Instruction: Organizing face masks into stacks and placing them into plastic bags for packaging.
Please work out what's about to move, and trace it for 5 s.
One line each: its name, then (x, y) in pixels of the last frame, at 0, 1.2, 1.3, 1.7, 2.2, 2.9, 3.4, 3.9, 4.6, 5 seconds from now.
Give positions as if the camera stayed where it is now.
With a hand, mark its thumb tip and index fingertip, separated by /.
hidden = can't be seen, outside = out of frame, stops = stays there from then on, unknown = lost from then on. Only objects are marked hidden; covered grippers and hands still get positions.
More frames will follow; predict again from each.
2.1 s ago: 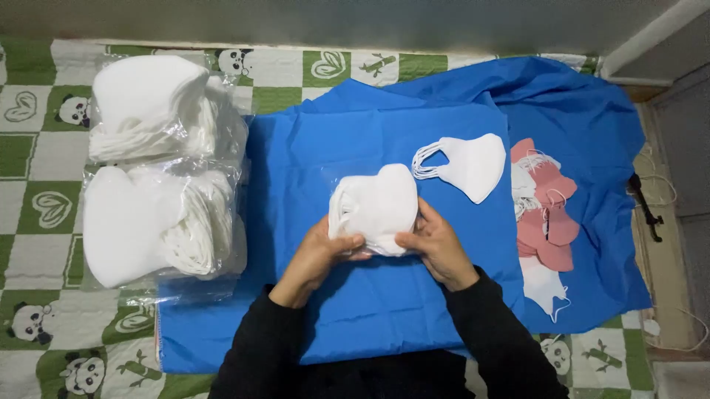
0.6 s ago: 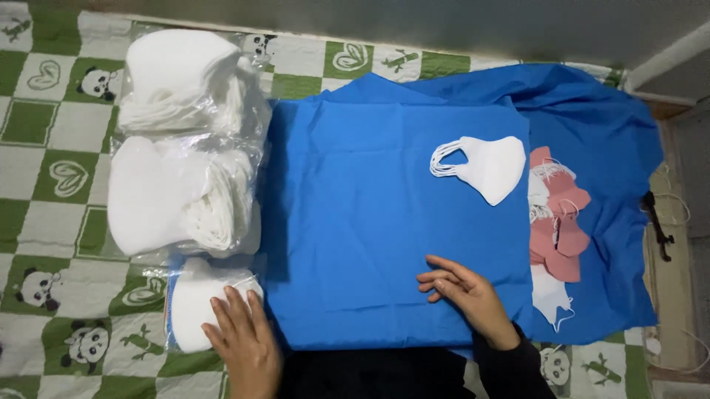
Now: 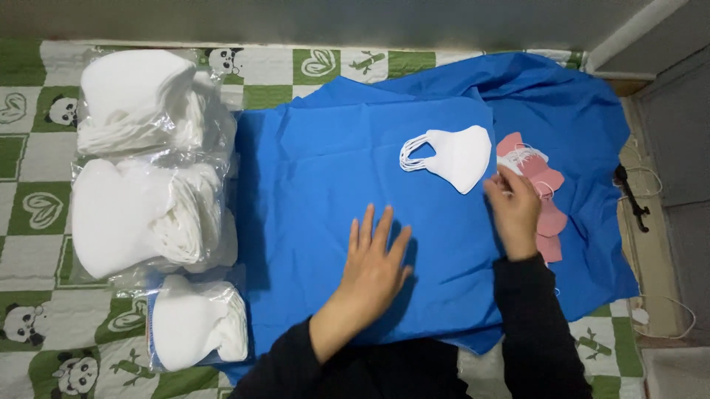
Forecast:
white face mask: (457, 156) (450, 160) (426, 179) (361, 205) (362, 206) (362, 206) (362, 206) (362, 206) hidden hidden
white face mask: hidden hidden (455, 153) (455, 153) (455, 153) (455, 153) (452, 157) (388, 197) (360, 204) (359, 205)
left hand: (406, 269)/(408, 228) (376, 199)/(368, 175) (383, 206)/(353, 157) (333, 210)/(330, 201) (338, 208)/(325, 189) (348, 201)/(343, 186) (350, 199)/(346, 185) (358, 219)/(351, 193) (330, 221)/(326, 210) (313, 218)/(316, 211)
right hand: (483, 183)/(497, 167) (478, 177)/(478, 175) (463, 190)/(461, 188) (391, 217)/(397, 187) (448, 187)/(461, 168) (466, 173)/(491, 154) (478, 172)/(485, 165) (427, 206)/(423, 202) (394, 212)/(396, 187) (386, 214)/(382, 200)

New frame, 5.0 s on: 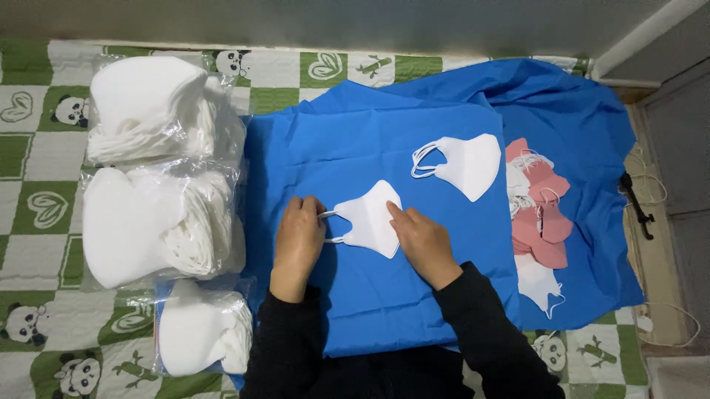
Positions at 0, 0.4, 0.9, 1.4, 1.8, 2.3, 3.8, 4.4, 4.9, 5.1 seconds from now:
white face mask: (468, 165) (468, 165) (468, 165) (464, 165) (411, 213) (371, 220) (372, 230) (372, 230) hidden hidden
white face mask: hidden hidden hidden hidden (468, 164) (468, 164) (468, 164) (406, 212) (372, 220) (369, 220)
left hand: (316, 221)/(319, 214) (332, 220)/(328, 198) (343, 210)/(339, 196) (347, 206)/(345, 189) (378, 231)/(363, 183) (329, 223)/(328, 211) (338, 224)/(337, 198) (370, 231)/(363, 191) (328, 224)/(328, 212) (325, 222)/(325, 211)
right hand: (391, 219)/(387, 203) (444, 195)/(450, 182) (474, 177)/(506, 160) (488, 175)/(490, 169) (449, 214)/(441, 213) (399, 222)/(404, 192) (479, 172)/(497, 161) (438, 213)/(440, 200) (399, 217)/(400, 194) (395, 217)/(400, 194)

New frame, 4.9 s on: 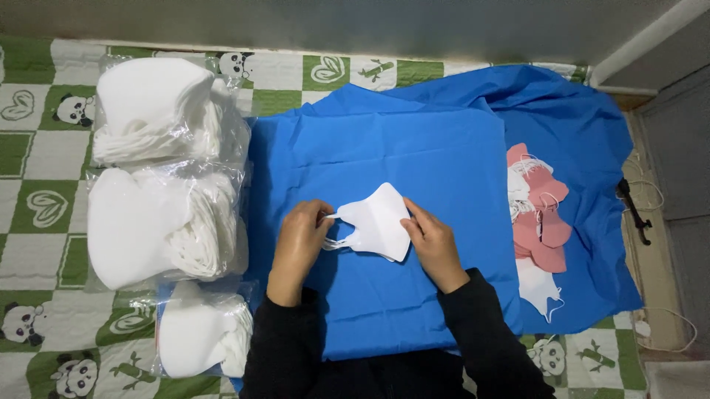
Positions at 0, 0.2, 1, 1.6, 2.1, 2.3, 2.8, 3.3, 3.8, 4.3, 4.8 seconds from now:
bunch of white face masks: hidden hidden hidden hidden hidden hidden (527, 220) (574, 211) (463, 150) (478, 165) (452, 149)
left hand: (331, 225)/(332, 214) (329, 223)/(329, 213) (338, 226)/(340, 208) (341, 228)/(343, 204) (339, 227)/(336, 201) (337, 229)/(335, 203) (334, 229)/(331, 204) (342, 225)/(340, 200) stops
right hand: (403, 219)/(404, 197) (399, 220)/(403, 197) (514, 223)/(516, 211) (515, 200)/(535, 212) (493, 218)/(502, 230) (487, 210)/(505, 212) (502, 220)/(538, 216) (585, 215)/(619, 193) (465, 142)/(531, 120) (486, 159)/(497, 94) (456, 146)/(426, 83)

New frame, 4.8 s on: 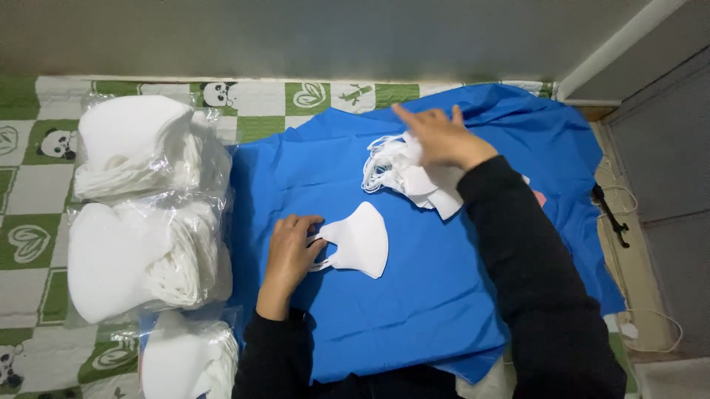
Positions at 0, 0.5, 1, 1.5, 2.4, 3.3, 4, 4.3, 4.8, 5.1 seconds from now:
white face mask: hidden hidden (432, 168) (432, 168) (418, 201) (354, 240) (354, 240) (354, 240) (357, 248) (357, 248)
left hand: (324, 247)/(320, 222) (326, 248)/(321, 222) (321, 243)/(321, 222) (319, 242)/(321, 223) (340, 243)/(303, 188) (312, 238)/(311, 231) (308, 233)/(310, 233) (333, 242)/(320, 223) (329, 248)/(326, 232) (329, 247)/(326, 229)
right hand: (429, 164)/(395, 105) (450, 157)/(441, 131) (435, 183)/(467, 161) (438, 184)/(467, 165) (444, 201)/(448, 199) (376, 234)/(383, 209) (378, 236)/(381, 213) (376, 235)/(383, 214) (386, 234)/(399, 213) (456, 195)/(462, 190)

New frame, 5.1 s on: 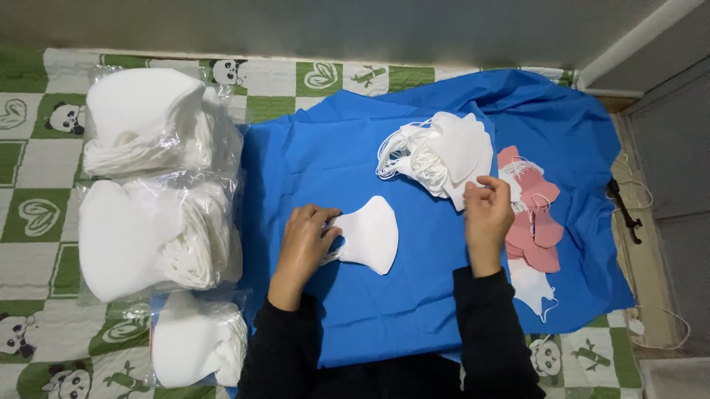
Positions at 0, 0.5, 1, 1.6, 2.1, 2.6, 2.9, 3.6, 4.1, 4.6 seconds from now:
white face mask: (458, 146) (459, 147) (466, 148) (373, 229) (361, 235) stops
white face mask: hidden hidden hidden (469, 169) (469, 169) (469, 169) (469, 169) (469, 169) (474, 159) (485, 153)
left hand: (339, 233)/(337, 215) (343, 232)/(336, 213) (350, 222)/(327, 187) (323, 220)/(321, 209) (319, 240)/(319, 219) (309, 238)/(316, 228) (320, 240)/(317, 225) (333, 234)/(317, 216) (336, 233)/(318, 214) (335, 230)/(315, 211)
right hand: (472, 185)/(479, 180) (462, 160)/(500, 143) (488, 161)/(485, 162) (406, 231)/(411, 204) (391, 242)/(391, 211) (387, 240)/(384, 216) (426, 223)/(427, 207) (476, 177)/(498, 162) (479, 172)/(500, 154) (511, 159)/(512, 153)

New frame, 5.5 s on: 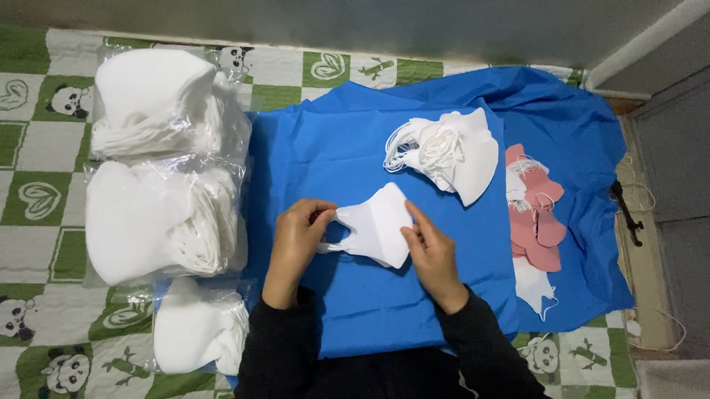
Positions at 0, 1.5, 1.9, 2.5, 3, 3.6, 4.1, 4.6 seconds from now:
white face mask: (474, 166) (474, 166) (474, 166) (474, 166) (479, 163) (506, 158) (404, 225) (374, 229)
left hand: (334, 214)/(335, 208) (342, 222)/(328, 198) (343, 223)/(329, 198) (344, 224)/(329, 198) (343, 225)/(329, 198) (347, 209)/(333, 182) (345, 217)/(347, 204) (324, 222)/(324, 215)
right hand: (407, 228)/(410, 201) (472, 181)/(506, 168) (477, 181)/(508, 164) (479, 181)/(511, 158) (481, 178)/(501, 153) (530, 168)/(535, 159) (441, 223)/(439, 217) (407, 230)/(406, 203)

